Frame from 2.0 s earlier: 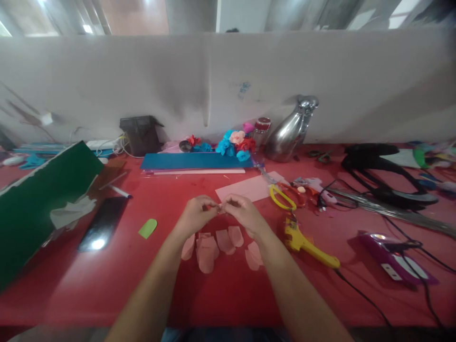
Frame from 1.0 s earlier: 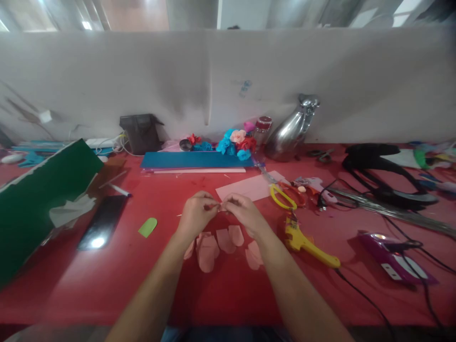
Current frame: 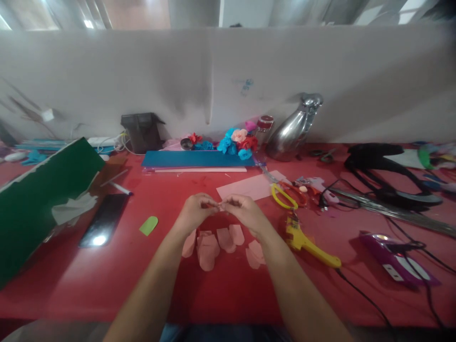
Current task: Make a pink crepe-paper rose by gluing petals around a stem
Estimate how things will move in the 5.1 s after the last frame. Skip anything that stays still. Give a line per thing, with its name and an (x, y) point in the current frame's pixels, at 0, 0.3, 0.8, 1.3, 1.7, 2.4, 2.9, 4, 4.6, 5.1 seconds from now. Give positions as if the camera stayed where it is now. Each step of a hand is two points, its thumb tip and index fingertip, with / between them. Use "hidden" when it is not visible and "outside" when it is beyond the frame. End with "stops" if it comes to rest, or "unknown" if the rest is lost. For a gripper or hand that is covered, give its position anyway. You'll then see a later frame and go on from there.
thin stem with pink tip: (219, 203) (219, 202) (219, 203) (219, 203) (219, 203) (219, 203) (220, 202) (210, 187) stops
left hand: (218, 208)/(221, 208) (216, 205)/(220, 206) (217, 207)/(221, 207) (215, 207)/(218, 208) (215, 207)/(218, 207) (217, 206)/(221, 208) (215, 206)/(220, 206) (214, 193)/(213, 192) stops
right hand: (222, 206)/(221, 206) (223, 203)/(222, 205) (223, 204)/(222, 205) (223, 204)/(223, 203) (224, 202)/(222, 203) (224, 203)/(222, 205) (223, 203)/(221, 205) (215, 205)/(211, 202) (213, 204)/(209, 204) (214, 205)/(213, 209)

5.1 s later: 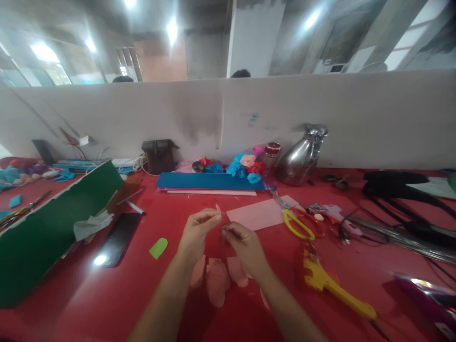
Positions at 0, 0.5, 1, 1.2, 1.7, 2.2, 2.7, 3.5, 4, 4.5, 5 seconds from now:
thin stem with pink tip: (219, 212) (221, 213) (218, 214) (217, 213) (215, 216) (216, 215) (216, 214) (224, 221) (205, 205) (181, 201) (204, 202)
left hand: (222, 217)/(222, 216) (223, 219)/(220, 221) (223, 219)/(218, 220) (222, 218)/(221, 216) (221, 222)/(216, 219) (220, 220)/(215, 220) (220, 218)/(218, 218) (225, 223)/(226, 220) (213, 212)/(211, 208) (192, 202)/(189, 202) (211, 209)/(212, 205)
right hand: (224, 231)/(222, 235) (222, 232)/(220, 235) (220, 233)/(217, 237) (221, 232)/(218, 235) (220, 233)/(216, 239) (219, 233)/(216, 239) (220, 231)/(217, 239) (224, 230)/(216, 230) (221, 230)/(218, 236) (228, 231)/(225, 239) (233, 224)/(228, 217)

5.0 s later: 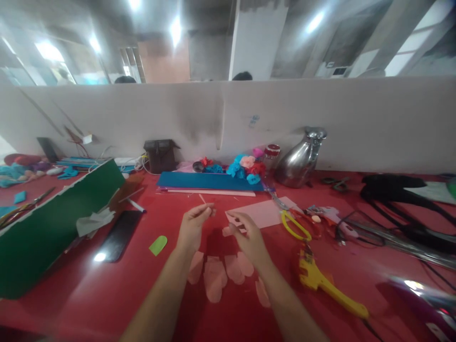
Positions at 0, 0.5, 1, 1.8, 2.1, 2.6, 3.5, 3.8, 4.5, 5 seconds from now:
thin stem with pink tip: (204, 201) (181, 194) (222, 212) (222, 214) (225, 215) (220, 210) (209, 208) (210, 209) (214, 210) (215, 207)
pink crepe-paper petal: (262, 291) (262, 291) (262, 291) (262, 291) (265, 280) (237, 226) (234, 228) (235, 229) (233, 232) (232, 221)
left hand: (211, 208)/(211, 204) (194, 200)/(192, 200) (218, 219)/(222, 222) (220, 221)/(222, 224) (222, 223)/(224, 228) (231, 227)/(231, 224) (228, 225)/(226, 225) (230, 227)/(227, 227) (229, 230)/(227, 230) (225, 219)/(226, 218)
right hand: (231, 223)/(227, 216) (229, 231)/(225, 235) (243, 243)/(241, 244) (276, 293)/(267, 289) (276, 275)/(268, 274) (239, 222)/(237, 226) (238, 225)/(236, 229) (238, 226)/(237, 230) (280, 292)/(275, 283) (235, 218)/(236, 220)

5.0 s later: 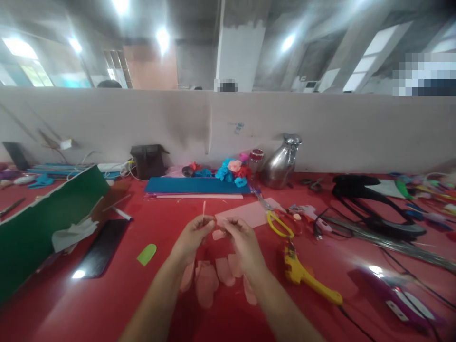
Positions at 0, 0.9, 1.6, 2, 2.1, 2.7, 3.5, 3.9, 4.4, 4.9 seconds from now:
thin stem with pink tip: (204, 210) (217, 227) (224, 225) (225, 226) (225, 226) (211, 213) (209, 215) (207, 213) (208, 217) (204, 219)
pink crepe-paper petal: (219, 222) (226, 226) (227, 229) (227, 229) (228, 229) (222, 228) (218, 232) (217, 231) (207, 232) (205, 233)
left hand: (214, 221)/(215, 220) (220, 226)/(219, 225) (221, 230)/(223, 228) (222, 231)/(223, 229) (222, 230)/(223, 229) (221, 225)/(219, 224) (215, 228)/(214, 232) (215, 226)/(214, 224) (208, 229)/(209, 231) (203, 231)/(204, 232)
right hand: (223, 219)/(224, 221) (230, 219)/(226, 222) (232, 221)/(226, 223) (234, 221)/(228, 224) (236, 219)/(230, 222) (227, 225)/(225, 225) (219, 228)/(217, 229) (217, 230)/(217, 232) (266, 255)/(258, 242) (314, 284)/(301, 264)

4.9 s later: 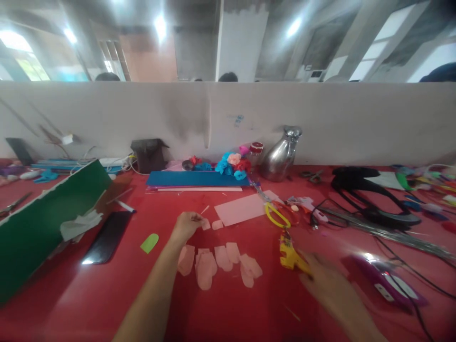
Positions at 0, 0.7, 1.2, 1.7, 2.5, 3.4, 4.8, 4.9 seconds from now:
yellow hot glue gun: (293, 258) (274, 238) (227, 228) (222, 228) (222, 228) (223, 228) (219, 227) (219, 227)
right hand: (308, 270)/(297, 253) (264, 243)/(267, 249) (223, 234)/(223, 238) stops

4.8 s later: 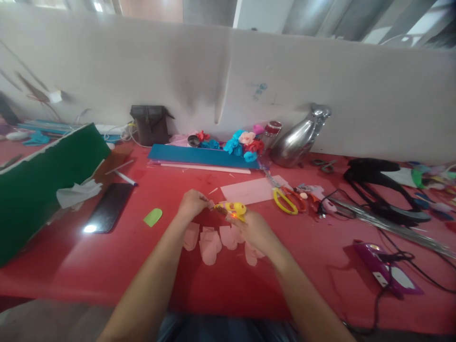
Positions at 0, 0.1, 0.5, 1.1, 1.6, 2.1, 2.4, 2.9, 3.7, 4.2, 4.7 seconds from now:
thin stem with pink tip: (212, 192) (212, 192) (212, 192) (212, 191) (212, 192) (212, 192) (212, 189) (226, 192) (220, 179) (232, 187) (235, 191)
pink crepe-paper petal: (211, 205) (211, 205) (211, 205) (211, 205) (210, 206) (211, 206) (211, 202) (221, 199) (239, 191) stops
yellow hot glue gun: (237, 210) (237, 209) (238, 209) (238, 209) (237, 210) (241, 210) (277, 222) (310, 239) stops
left hand: (210, 205)/(209, 206) (210, 205)/(209, 206) (211, 204)/(210, 206) (210, 205)/(209, 206) (210, 205)/(210, 206) (209, 205)/(209, 206) (210, 200)/(210, 202) (223, 200)/(221, 192) (219, 187)/(220, 191) (227, 193)/(227, 194) (231, 195)/(229, 194)
right hand: (229, 216)/(231, 218) (230, 215)/(231, 216) (230, 216)/(230, 215) (231, 215)/(232, 214) (231, 217)/(231, 218) (235, 216)/(234, 214) (277, 226)/(277, 221) (272, 215)/(262, 201) (242, 186)/(236, 188) (247, 188)/(241, 189) (245, 190)/(240, 191)

